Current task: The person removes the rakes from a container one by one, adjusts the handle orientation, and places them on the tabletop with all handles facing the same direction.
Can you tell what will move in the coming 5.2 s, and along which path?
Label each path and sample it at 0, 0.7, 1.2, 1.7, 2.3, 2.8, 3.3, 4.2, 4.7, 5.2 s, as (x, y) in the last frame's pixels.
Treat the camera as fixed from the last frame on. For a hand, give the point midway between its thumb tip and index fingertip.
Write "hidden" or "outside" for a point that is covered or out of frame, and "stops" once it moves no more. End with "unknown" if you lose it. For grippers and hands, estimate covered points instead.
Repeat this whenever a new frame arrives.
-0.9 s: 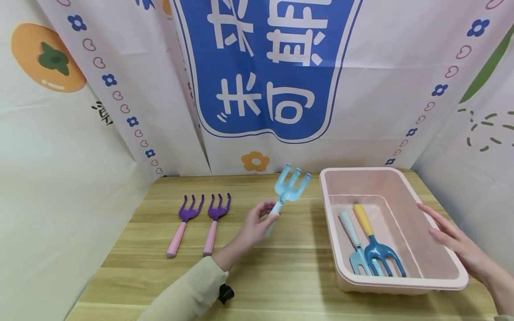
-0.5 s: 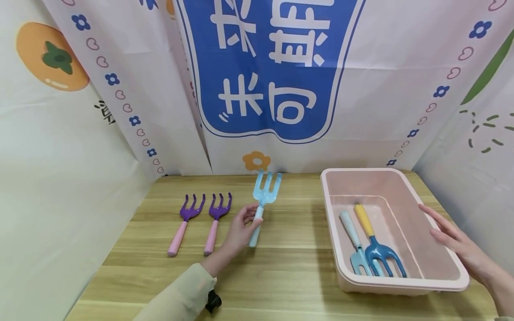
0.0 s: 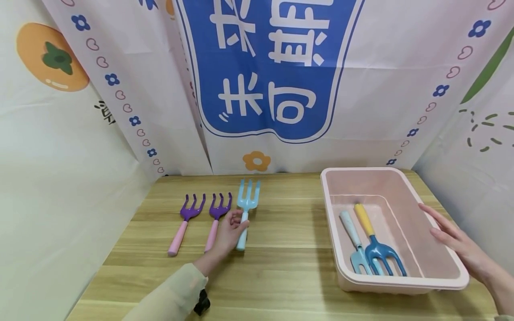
left hand: (239, 217) (238, 219) (239, 221) (237, 215) (253, 199) (287, 178) (331, 184) (366, 221) (361, 236) (348, 241)

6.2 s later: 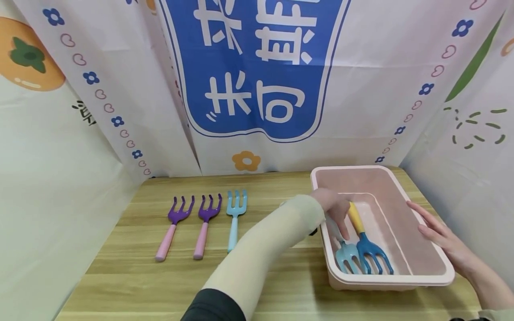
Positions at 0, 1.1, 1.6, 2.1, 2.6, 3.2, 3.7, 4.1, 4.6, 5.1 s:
light blue toy rake: (341, 241) (337, 234) (342, 227) (344, 223) (336, 212) (302, 205) (274, 207) (265, 213) (260, 215) (259, 217)
left hand: (333, 230) (327, 220) (326, 213) (327, 211) (315, 204) (288, 209) (265, 213) (257, 217) stops

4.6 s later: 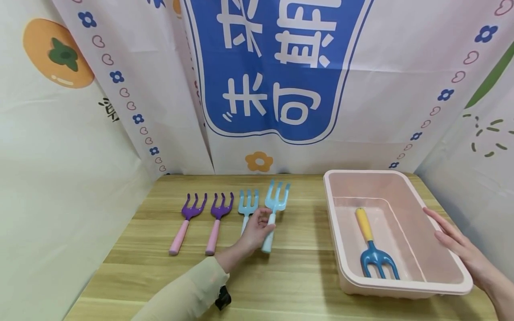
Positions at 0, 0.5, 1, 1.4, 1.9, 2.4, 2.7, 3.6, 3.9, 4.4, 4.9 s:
left hand: (266, 219) (266, 218) (266, 219) (268, 219) (268, 221) (268, 221) (267, 217) (312, 191) (336, 185) (368, 187) (383, 203)

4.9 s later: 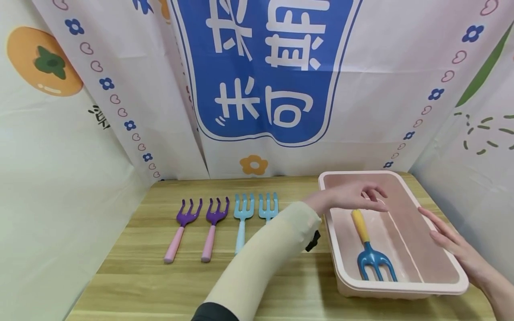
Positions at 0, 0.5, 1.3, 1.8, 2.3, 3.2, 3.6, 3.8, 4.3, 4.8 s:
blue toy rake with yellow handle: (367, 244) (367, 244) (368, 247) (353, 244) (343, 245) (345, 242) (346, 242) (346, 242) (359, 221) (357, 195)
left hand: (378, 204) (376, 224) (367, 239) (353, 243) (349, 241) (341, 235) (337, 234) (337, 233) (343, 217) (339, 197)

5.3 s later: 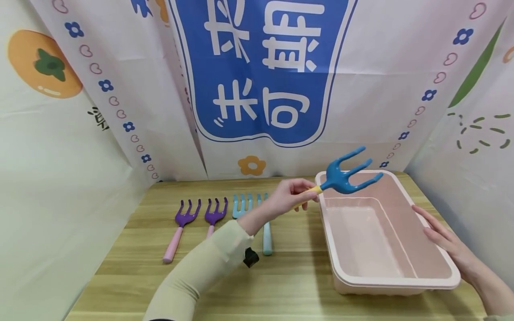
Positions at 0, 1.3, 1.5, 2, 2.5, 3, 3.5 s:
blue toy rake with yellow handle: (322, 187) (288, 202) (286, 203) (291, 209) (294, 220) (296, 223) (296, 224)
left hand: (310, 192) (281, 209) (281, 211) (286, 217) (291, 224) stops

